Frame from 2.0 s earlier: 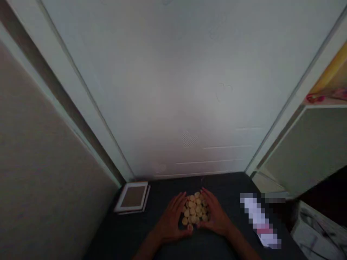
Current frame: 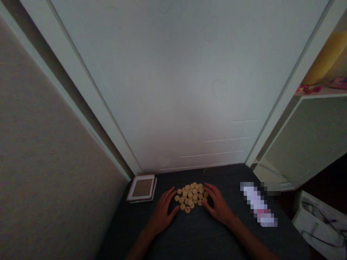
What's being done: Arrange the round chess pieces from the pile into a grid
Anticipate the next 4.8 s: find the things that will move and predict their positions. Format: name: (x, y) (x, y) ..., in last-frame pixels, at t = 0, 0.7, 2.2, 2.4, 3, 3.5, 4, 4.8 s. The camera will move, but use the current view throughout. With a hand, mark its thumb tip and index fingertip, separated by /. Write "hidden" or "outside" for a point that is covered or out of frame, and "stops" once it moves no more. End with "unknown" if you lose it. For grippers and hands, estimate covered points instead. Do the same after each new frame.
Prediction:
round wooden chess piece with red character: (188, 209) (188, 209) (191, 217) (191, 216) (190, 217) (189, 219) (193, 215) (213, 203)
left hand: (177, 207)/(177, 192) (187, 214)/(185, 195) (191, 222)/(194, 217) (192, 221)/(194, 214) (193, 218)/(194, 217) (182, 213)/(183, 208) (182, 204)/(185, 203) (195, 218)/(193, 201)
right hand: (203, 203)/(203, 188) (205, 211)/(205, 203) (210, 206)/(208, 218) (207, 209)/(207, 219) (205, 213)/(203, 213) (189, 224)/(187, 220) (195, 217)/(192, 216) (213, 207)/(213, 203)

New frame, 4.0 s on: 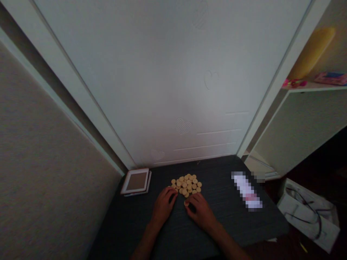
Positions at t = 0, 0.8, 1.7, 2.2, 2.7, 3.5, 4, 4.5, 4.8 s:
round wooden chess piece with red character: (187, 204) (205, 192) stops
round wooden chess piece: hidden hidden hidden hidden hidden (172, 179) (166, 173) (169, 174) (169, 174)
left hand: (176, 195)/(179, 193) (189, 207)/(187, 191) (170, 185)/(169, 182) (167, 183)/(168, 183) (180, 185)/(180, 183) (173, 178)/(171, 176) (168, 173)/(166, 171) (171, 174)/(172, 172) (172, 174)/(172, 171)
right hand: (188, 206)/(185, 205) (206, 196)/(205, 192) (209, 192)/(209, 188) stops

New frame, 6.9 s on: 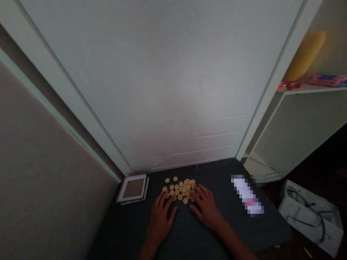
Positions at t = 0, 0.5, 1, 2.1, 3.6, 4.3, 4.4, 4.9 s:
left hand: (174, 208)/(175, 197) (173, 207)/(173, 195) (173, 207)/(172, 195) (186, 206)/(188, 194) (181, 210)/(181, 197) stops
right hand: (193, 207)/(190, 193) (197, 196)/(200, 183) (191, 208)/(188, 195) (199, 205)/(198, 191) (186, 202)/(186, 189) (197, 196)/(196, 184) (194, 197)/(194, 185) (190, 188)/(190, 180)

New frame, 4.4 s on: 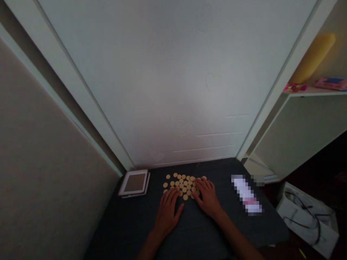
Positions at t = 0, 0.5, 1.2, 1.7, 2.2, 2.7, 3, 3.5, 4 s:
left hand: (181, 205)/(181, 192) (182, 205)/(182, 193) (183, 209)/(180, 185) (185, 196)/(180, 174) (178, 198)/(174, 180) (183, 189)/(177, 174) (183, 187)/(177, 172) (177, 211)/(176, 196) (175, 207)/(174, 196)
right hand: (194, 193)/(194, 182) (191, 185)/(191, 177) (199, 203)/(200, 181) (191, 197)/(193, 174) (197, 196)/(198, 178) (192, 191)/(195, 173) (192, 188)/(194, 171) (204, 200)/(203, 188) (205, 201)/(202, 197)

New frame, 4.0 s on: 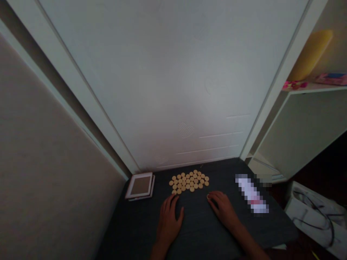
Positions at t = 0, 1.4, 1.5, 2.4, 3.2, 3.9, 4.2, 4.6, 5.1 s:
round wooden chess piece with red character: (208, 196) (214, 192) (215, 193) (201, 202) (199, 206) (199, 206) (200, 207) (201, 209) (207, 199)
left hand: (181, 208)/(180, 198) (180, 208)/(181, 199) (180, 208)/(180, 198) (201, 209)/(202, 200) (201, 210)/(200, 205) (201, 210)/(200, 208) (201, 211)/(200, 209) (202, 213)/(201, 209) (200, 212)/(201, 206)
right hand: (210, 202)/(207, 197) (215, 193)/(212, 190) (215, 193)/(212, 190) (203, 204)/(200, 203) (201, 204)/(200, 206) (200, 207)/(199, 206) (199, 208)/(199, 206) (201, 206)/(199, 207) (207, 199)/(206, 198)

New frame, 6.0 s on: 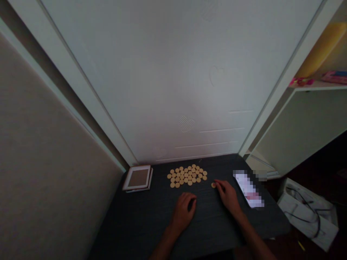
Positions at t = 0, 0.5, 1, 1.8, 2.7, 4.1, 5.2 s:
round wooden chess piece with dark character: (190, 183) (192, 187) (195, 195) (196, 197) stops
left hand: (194, 202)/(198, 199) (196, 201)/(198, 191) (194, 199)/(197, 193) (195, 201)/(198, 194) (194, 200)/(198, 197) (194, 200)/(197, 193) (196, 202)/(198, 196)
right hand: (217, 184)/(215, 182) (216, 194)/(213, 190) (206, 198)/(202, 196) (200, 199)/(196, 196) (198, 199)/(196, 195) (198, 199)/(197, 194) (199, 197)/(198, 198)

